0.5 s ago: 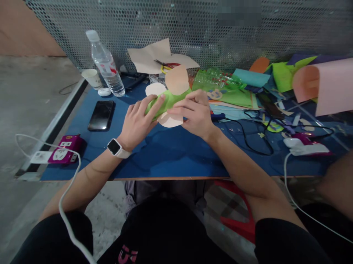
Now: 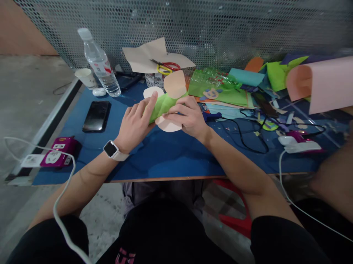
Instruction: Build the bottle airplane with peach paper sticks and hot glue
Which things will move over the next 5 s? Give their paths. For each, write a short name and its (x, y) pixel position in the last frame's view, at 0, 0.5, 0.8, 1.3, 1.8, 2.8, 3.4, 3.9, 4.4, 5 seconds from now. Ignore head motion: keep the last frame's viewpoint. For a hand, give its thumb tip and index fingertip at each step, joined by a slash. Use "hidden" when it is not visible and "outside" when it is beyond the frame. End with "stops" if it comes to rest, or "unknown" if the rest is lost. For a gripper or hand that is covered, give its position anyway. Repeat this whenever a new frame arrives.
green paper-wrapped bottle airplane with peach wings: (164, 105) (164, 105) (164, 105) (165, 106) (165, 107) (166, 108) (166, 107) (163, 94) (164, 99) (167, 103)
small peach paper stick: (161, 119) (161, 119) (161, 119) (161, 120) (161, 120) hidden hidden hidden hidden (162, 110)
left hand: (154, 119)/(157, 92) (155, 118)/(157, 93) (155, 118)/(157, 93) (154, 119)/(158, 95) (155, 120)/(159, 95) (155, 122)/(159, 96) (156, 121)/(161, 98) (157, 116)/(156, 101) (162, 120)/(159, 104) (167, 126)/(161, 102)
right hand: (168, 115)/(162, 118) (167, 116)/(161, 120) (167, 116)/(162, 119) (167, 116)/(163, 121) (167, 117)/(161, 120) (162, 123)/(153, 120) (162, 124)/(152, 120) (172, 107)/(184, 81) (171, 108)/(188, 82) (172, 107)/(172, 102)

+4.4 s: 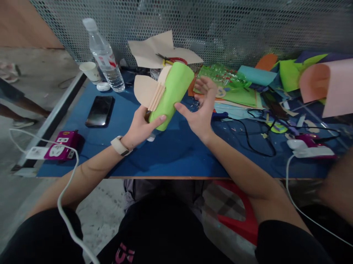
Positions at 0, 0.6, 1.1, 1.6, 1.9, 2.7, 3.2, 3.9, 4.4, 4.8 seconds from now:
green paper-wrapped bottle airplane with peach wings: (169, 96) (172, 100) (162, 94) (157, 92) (160, 94) (164, 93) (165, 98) (167, 104) (154, 112) (151, 119)
small peach paper stick: hidden (167, 107) hidden hidden hidden hidden (163, 102) (167, 110) (156, 120) hidden
left hand: (166, 118)/(163, 101) (171, 124)/(166, 99) (163, 112)/(156, 95) (158, 107)/(153, 94) (162, 111)/(156, 95) (163, 116)/(156, 92) (166, 120)/(156, 86) (161, 123)/(162, 97) (154, 138)/(157, 101) (266, 172)/(280, 141)
right hand: (175, 106)/(195, 79) (177, 104)/(177, 99) (193, 92)/(191, 96) (286, 126)/(273, 134) (316, 172)/(330, 174) (246, 172)/(266, 183) (256, 199)/(253, 201) outside/(261, 157) outside/(241, 158) (269, 144)/(217, 149)

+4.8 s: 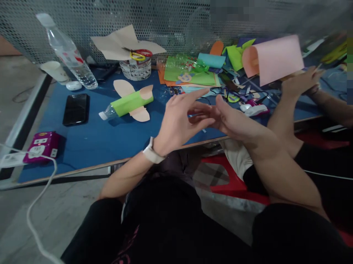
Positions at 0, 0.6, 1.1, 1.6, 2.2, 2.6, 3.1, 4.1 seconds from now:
left hand: (213, 114)/(216, 90) (193, 108)/(188, 80) (177, 122)/(180, 110) (207, 173)/(211, 166) (210, 190)/(217, 190) (217, 160)/(224, 162) (221, 147)/(226, 136) (190, 155)/(203, 150)
right hand: (210, 94)/(185, 113) (219, 108)/(209, 109) (282, 86)/(257, 91) (299, 80)/(263, 82) (311, 76)/(258, 93) (336, 66)/(256, 84) (287, 72)/(215, 69) (231, 55)/(165, 53)

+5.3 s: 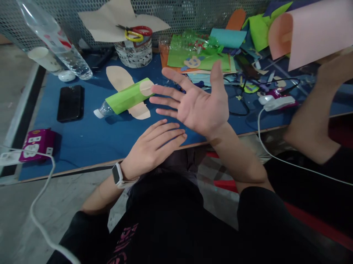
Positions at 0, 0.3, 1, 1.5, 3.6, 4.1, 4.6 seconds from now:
left hand: (176, 142)/(189, 137) (185, 124)/(186, 119) (171, 128)/(171, 112) (169, 152)/(162, 145) unknown
right hand: (218, 53)/(162, 73) (199, 49)/(145, 71) (180, 57)/(151, 74) (184, 63)/(155, 77) (180, 156)/(184, 157) (177, 157)/(181, 157) (169, 84)/(170, 83)

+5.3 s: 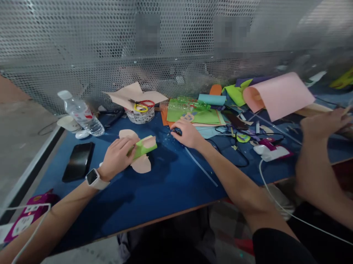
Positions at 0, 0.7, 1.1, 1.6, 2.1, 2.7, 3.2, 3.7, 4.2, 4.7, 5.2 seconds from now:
green paper-wrapped bottle airplane with peach wings: (138, 149) (134, 151) (134, 151) (134, 151) (134, 151) (134, 151) (134, 151) (134, 151) (134, 151) (118, 132) hidden
large peach paper sheet: (131, 96) (131, 96) (127, 97) (124, 97) (140, 99) (149, 103) (131, 124) (131, 142) (154, 119) (170, 92) (157, 114)
scissors with red and yellow handles: (141, 106) (141, 106) (140, 106) (155, 105) (193, 109) (194, 115) (180, 123) (173, 128) (207, 110) (223, 102) (205, 108)
left hand: (136, 145)/(141, 142) (138, 100)/(140, 114) (131, 105)/(129, 115) (113, 95)/(108, 99) (106, 85)/(102, 81) (140, 118)/(139, 111) (119, 138)/(116, 120) (116, 144)/(111, 130) (122, 155)/(123, 143) (122, 145)/(102, 128) unknown
right hand: (172, 132)/(171, 131) (144, 105)/(144, 106) (144, 109)/(145, 108) (152, 110)/(153, 107) (185, 109)/(183, 115) (172, 119)/(184, 120) (158, 134)/(169, 132) (152, 140)/(166, 136) (182, 117)/(191, 116) (195, 103)/(197, 105) (183, 114)/(190, 114)

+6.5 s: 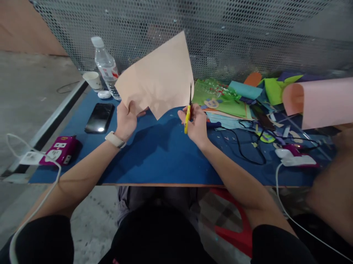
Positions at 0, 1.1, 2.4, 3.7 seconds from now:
large peach paper sheet: (160, 79) (159, 89) (165, 82) (153, 93)
scissors with red and yellow handles: (189, 109) (170, 122) (171, 119) (170, 119)
left hand: (138, 97)/(139, 95) (144, 99)/(149, 97) (150, 103)/(152, 108) (154, 104)/(156, 116)
right hand: (176, 109)/(185, 112) (162, 124)/(166, 133) (164, 122)/(169, 132) (165, 121)/(168, 131)

